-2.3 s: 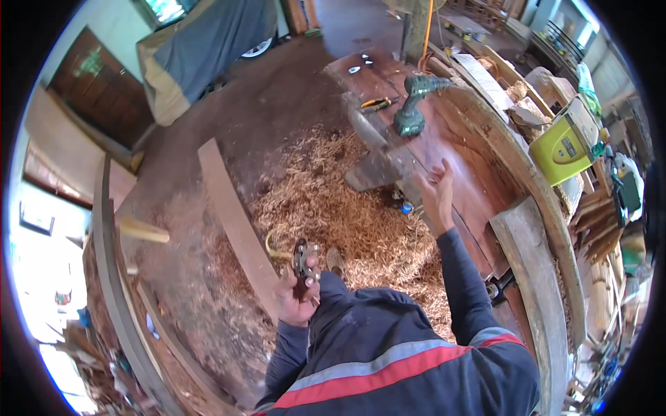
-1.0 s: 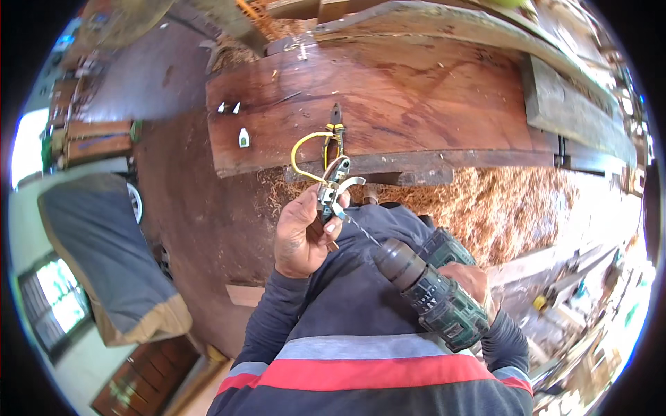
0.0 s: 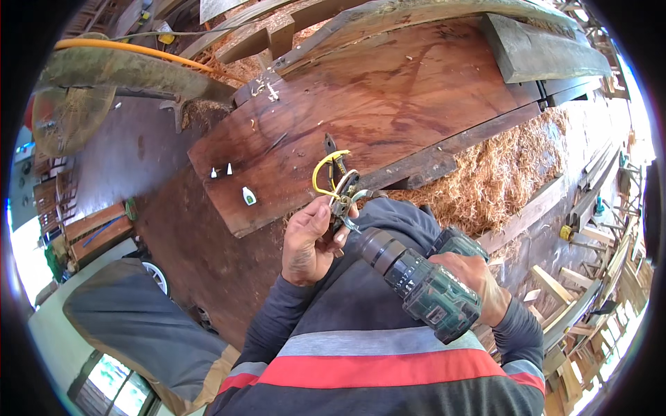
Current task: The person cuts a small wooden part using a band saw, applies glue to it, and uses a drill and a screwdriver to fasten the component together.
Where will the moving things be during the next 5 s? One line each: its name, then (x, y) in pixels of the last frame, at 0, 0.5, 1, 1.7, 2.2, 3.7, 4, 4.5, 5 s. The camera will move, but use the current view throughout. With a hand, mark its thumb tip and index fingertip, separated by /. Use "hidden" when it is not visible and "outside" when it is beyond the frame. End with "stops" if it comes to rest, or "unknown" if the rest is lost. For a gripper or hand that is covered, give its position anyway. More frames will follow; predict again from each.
metal switch assembly on a wooden plate with yellow wire: (342, 201) (340, 195) (330, 194) (292, 190) (291, 214) (303, 238) (243, 229) (206, 221) (192, 214)
green cordless drill: (429, 286) (419, 279) (395, 270) (379, 279) (367, 316) (270, 330) (199, 294) (348, 150) (331, 145)
small thin wooden strip: hidden hidden hidden (298, 238) (306, 267) hidden hidden (217, 257) (200, 242)
left hand: (319, 204)/(343, 205) (319, 199)/(339, 198) (309, 198)/(333, 197) (270, 196)/(294, 186) (266, 227)/(290, 210) (288, 248)/(301, 231) (229, 238)/(242, 219) (193, 225)/(206, 209) (181, 220)/(196, 195)
right hand: (432, 301)/(429, 264) (425, 302)/(420, 263) (414, 296)/(410, 260) (415, 301)/(409, 264) (416, 298)/(405, 262) (402, 279)/(381, 254) (340, 278)/(332, 256) (412, 130)/(421, 124) (392, 142)/(414, 136)

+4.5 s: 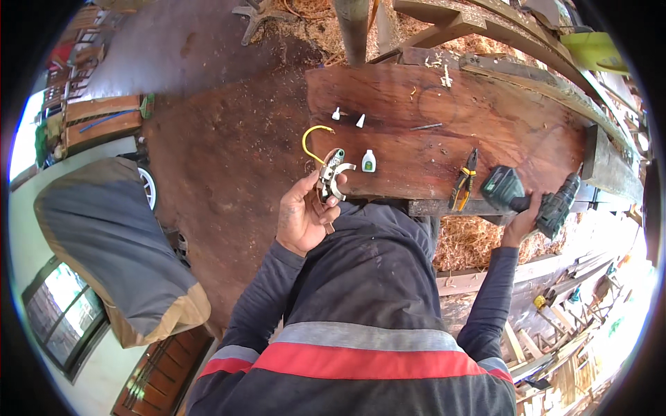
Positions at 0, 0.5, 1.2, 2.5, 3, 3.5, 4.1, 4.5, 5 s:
metal switch assembly on a wooden plate with yellow wire: (330, 175) (316, 157) (322, 148) (399, 177) (404, 176) (399, 170) (395, 175) (398, 178) (403, 179)
small white glue bottle with green label: (368, 161) (368, 161) (376, 152) (426, 188) (433, 190) (429, 186) (433, 188) (437, 190) (446, 194)
small thin wooden strip: (329, 227) (313, 200) hidden hidden hidden hidden hidden hidden hidden
left hand: (310, 172)/(332, 159) (307, 161)/(322, 134) (325, 160)/(317, 136) (404, 189)/(398, 162) (413, 189)/(411, 162) (405, 184)/(401, 158) (401, 188)/(392, 159) (401, 195)/(395, 171) (401, 191)/(399, 169)
right hand: (540, 192)/(543, 189) (522, 190)/(530, 192) (376, 157)/(385, 154) (454, 196)/(448, 179) (466, 199)/(458, 181) (455, 194)/(456, 180) (452, 193)/(456, 181) (452, 198)/(457, 186) (458, 199)/(464, 188)

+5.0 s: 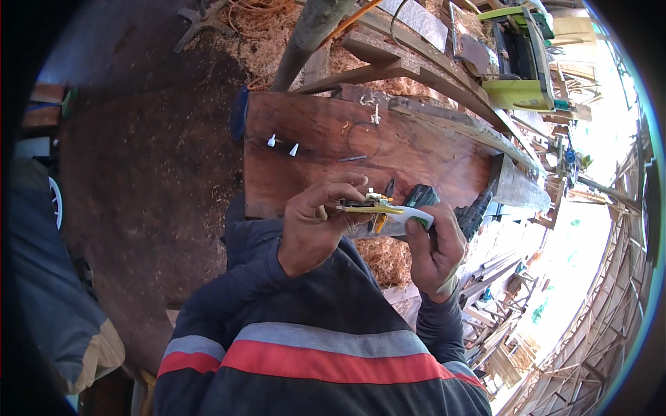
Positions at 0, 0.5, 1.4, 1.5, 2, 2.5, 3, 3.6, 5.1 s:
metal switch assembly on a wooden plate with yellow wire: (363, 205) (362, 207) (361, 212) (358, 211) (359, 218) (362, 240) stops
small white glue bottle with green label: (412, 216) (414, 220) (420, 232) (410, 225) (410, 233) (420, 247) (419, 245) (431, 249) (422, 248)
left hand: (357, 216)/(363, 197) (366, 221)/(362, 201) (361, 223)/(354, 205) (362, 222)/(353, 206) (348, 227)/(346, 217) (334, 266)/(346, 254) (338, 255)/(349, 255) (337, 253)/(354, 254) (341, 259)/(357, 259)
right hand: (412, 220)/(417, 212) (416, 224)/(420, 217) (417, 233)/(426, 225) (411, 230)/(419, 221) (411, 237)/(419, 227) (421, 252)/(432, 241) (419, 250)/(425, 239) (432, 254)/(441, 243) (423, 253)/(431, 245)

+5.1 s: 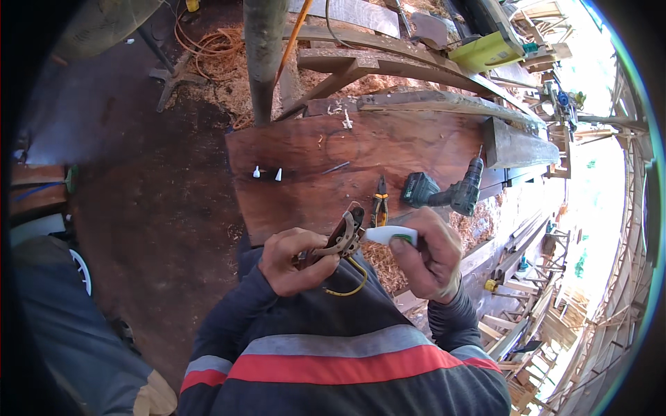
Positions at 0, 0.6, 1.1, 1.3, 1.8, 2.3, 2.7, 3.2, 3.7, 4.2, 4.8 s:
metal switch assembly on a wooden plate with yellow wire: (339, 240) (347, 260) (390, 282) (411, 284) (413, 281) (395, 264) (397, 241) (411, 244) (413, 241) (404, 246) (314, 231)
small white glue bottle with green label: (392, 236) (429, 255) (483, 278) (489, 280) (497, 280) (464, 281) (462, 256) (461, 254) (466, 258) (475, 227) (341, 192)
left hand: (328, 264)/(336, 261) (338, 276)/(343, 279) (389, 296)/(377, 305) (409, 300)/(396, 306) (413, 296)/(393, 288) (396, 273)/(385, 272) (391, 250)/(383, 232) (406, 254)/(403, 239) (407, 251)/(403, 246) (397, 247)/(394, 238) (300, 219)/(307, 218)
right hand: (396, 240)/(399, 231) (421, 257)/(422, 247) (468, 280)/(468, 274) (476, 282)/(474, 276) (485, 280)/(483, 273) (452, 275)/(459, 268) (452, 255)/(457, 247) (455, 251)/(460, 241) (456, 251)/(459, 244) (472, 226)/(469, 221) (344, 192)/(349, 191)

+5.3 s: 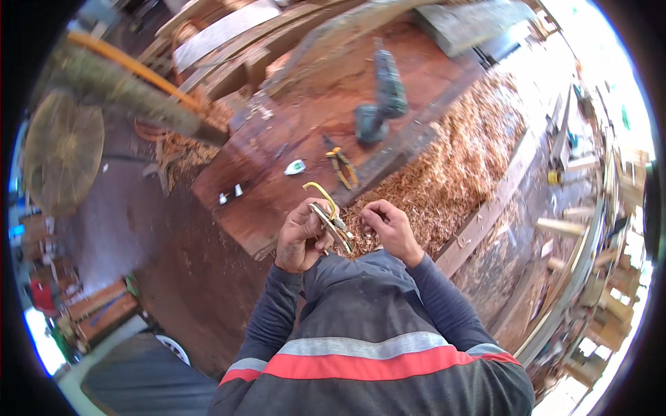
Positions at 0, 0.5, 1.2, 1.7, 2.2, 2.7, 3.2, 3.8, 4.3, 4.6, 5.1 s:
metal switch assembly on a wooden plate with yellow wire: (332, 226) (510, 271) (556, 174) (569, 116) (575, 91) (567, 60) (555, 28) (538, 7) (526, 9) (525, 14) (525, 16)
small thin wooden strip: hidden hidden hidden (570, 133) (578, 105) (575, 71) (560, 34) (542, 7) (534, 6) outside outside
left hand: (312, 218)/(325, 209) (505, 258)/(502, 261) (557, 170)/(558, 175) (569, 112)/(570, 115) (575, 89)/(576, 90) (565, 56)/(566, 60) (553, 25)/(555, 28) (537, 6)/(535, 6) (529, 13)/(529, 10) (527, 17)/(527, 15) (527, 17)/(526, 18)
right hand: (365, 212)/(363, 213) (532, 258)/(527, 255) (571, 178)/(567, 178) (570, 130)/(569, 132) (578, 104)/(576, 105) (575, 72)/(574, 71) (561, 35)/(560, 35) (545, 9)/(543, 9) (536, 7)/(535, 7) outside outside

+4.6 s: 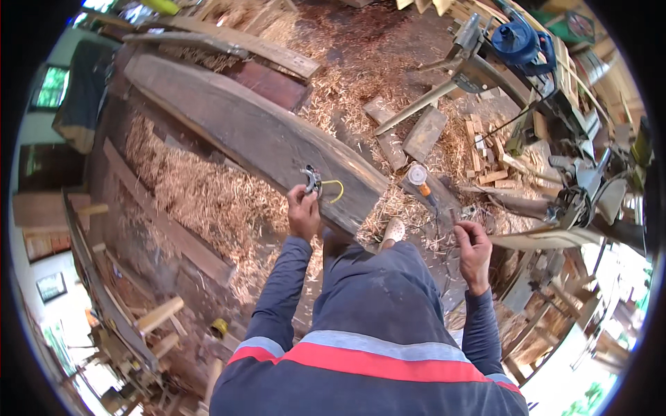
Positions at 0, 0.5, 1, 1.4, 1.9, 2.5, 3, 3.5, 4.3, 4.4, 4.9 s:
metal switch assembly on a wooden plate with yellow wire: (311, 182) (312, 188) (319, 193) (300, 172) (248, 143) (198, 126) (188, 133) (191, 144) (194, 152) stops
small thin wooden strip: (454, 218) (435, 187) (374, 172) (322, 161) (291, 150) (222, 126) (216, 127) (216, 140) (217, 152) (218, 152) (202, 128)
left hand: (316, 198)/(316, 194) (313, 196)/(296, 186) (337, 202)/(304, 190) (321, 172)/(287, 179) (251, 163)/(226, 172) (189, 151)/(160, 143) (186, 168)/(147, 156) (187, 176)/(158, 167) (183, 182)/(161, 175) (186, 180)/(164, 174) (200, 201)/(170, 184)
right hand: (458, 229)/(457, 226) (444, 192)/(444, 191) (399, 151)/(394, 150) (329, 164)/(328, 166) (261, 122)/(264, 129) (209, 94)/(219, 112) (196, 95)/(216, 114) (196, 112)/(214, 127) (204, 120)/(209, 144) (204, 120)/(211, 143) (222, 128)/(228, 121)

